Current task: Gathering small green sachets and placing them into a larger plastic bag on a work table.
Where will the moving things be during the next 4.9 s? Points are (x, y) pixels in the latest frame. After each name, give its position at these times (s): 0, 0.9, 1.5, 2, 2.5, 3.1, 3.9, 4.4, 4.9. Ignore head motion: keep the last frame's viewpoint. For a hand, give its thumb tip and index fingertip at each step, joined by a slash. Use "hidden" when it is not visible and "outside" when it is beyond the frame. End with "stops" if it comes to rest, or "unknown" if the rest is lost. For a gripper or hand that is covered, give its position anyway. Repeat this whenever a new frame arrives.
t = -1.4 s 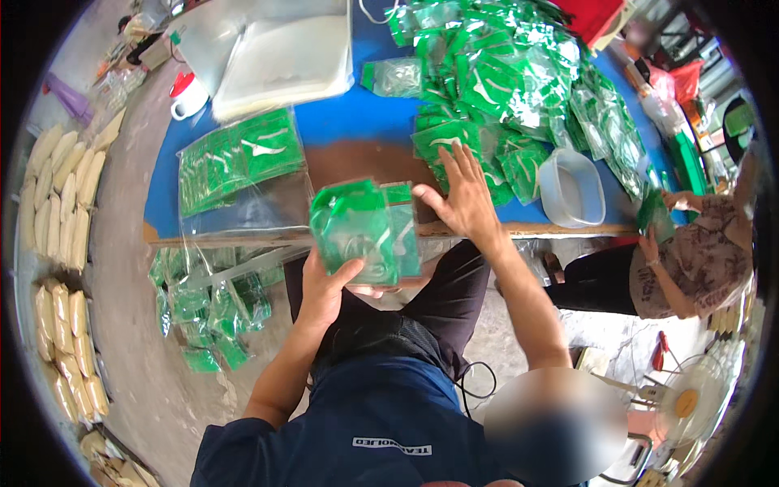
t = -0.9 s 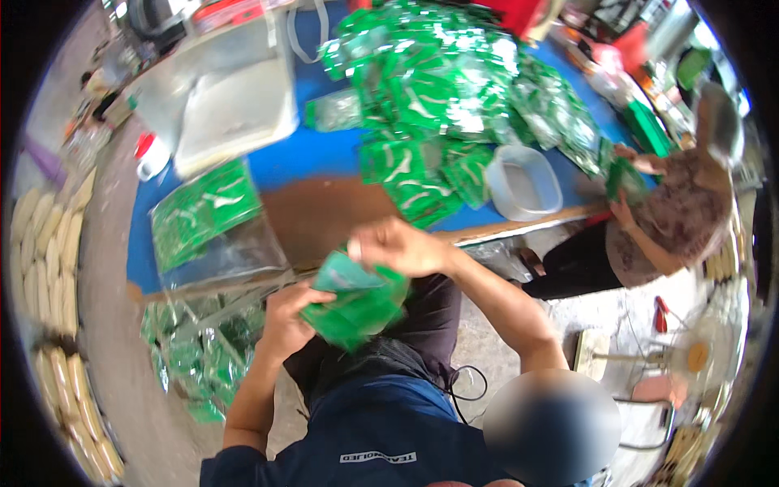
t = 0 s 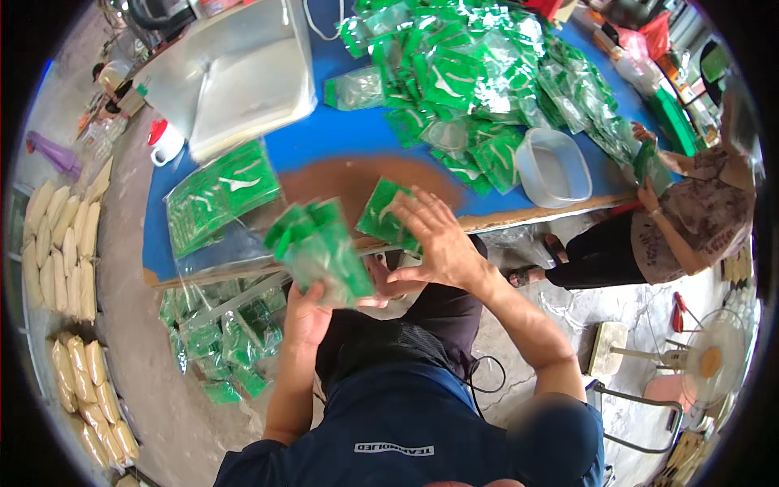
stack of green sachets: (319, 252) (325, 224) (331, 251) (360, 246) (342, 243) (298, 267) (321, 271) (317, 271) (316, 280)
small green sachet: (499, 158) (495, 144) (431, 179) hidden hidden hidden hidden hidden hidden
few green and clear sachets: hidden hidden hidden hidden hidden (354, 200) (386, 184) (373, 184) (355, 236)
left hand: (321, 286)/(320, 263) (328, 256)/(322, 228) (331, 282)/(335, 259) (357, 281)/(355, 253) (341, 277)/(351, 257) (313, 293)/(335, 261) (324, 302)/(326, 274) (324, 300)/(323, 274) (318, 315)/(322, 286)
right hand: (393, 260)/(396, 211) (462, 159)/(481, 144) (425, 228)/(433, 175) (435, 201)/(450, 171) (388, 225)/(393, 210) (388, 223)/(387, 220) (386, 247)/(389, 212) (365, 218)/(367, 198) (380, 248)/(370, 213)

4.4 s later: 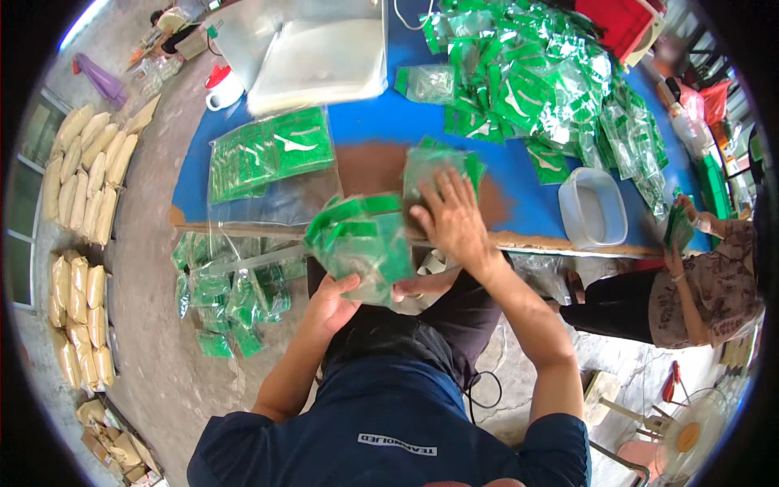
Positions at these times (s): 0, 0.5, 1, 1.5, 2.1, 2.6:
stack of green sachets: (359, 247) (355, 256) (368, 253) (371, 249) (361, 247) (381, 245)
green sachet with clear back: (426, 83) (426, 83) (426, 83) (426, 83) (421, 142) hidden
few green and clear sachets: (439, 180) (407, 224) hidden hidden hidden hidden
small green sachet: (472, 123) (472, 123) (464, 130) (401, 213) hidden hidden
left hand: (359, 278)/(363, 252) (348, 290)/(359, 263) (362, 288)/(374, 261) (367, 283)/(378, 252) (358, 282)/(371, 255) (363, 274)/(373, 251)
right hand: (422, 210)/(429, 191) (428, 243)/(428, 206) (435, 178)/(461, 140) (404, 232)/(393, 216) (412, 179)/(420, 151) (477, 181)/(518, 161)

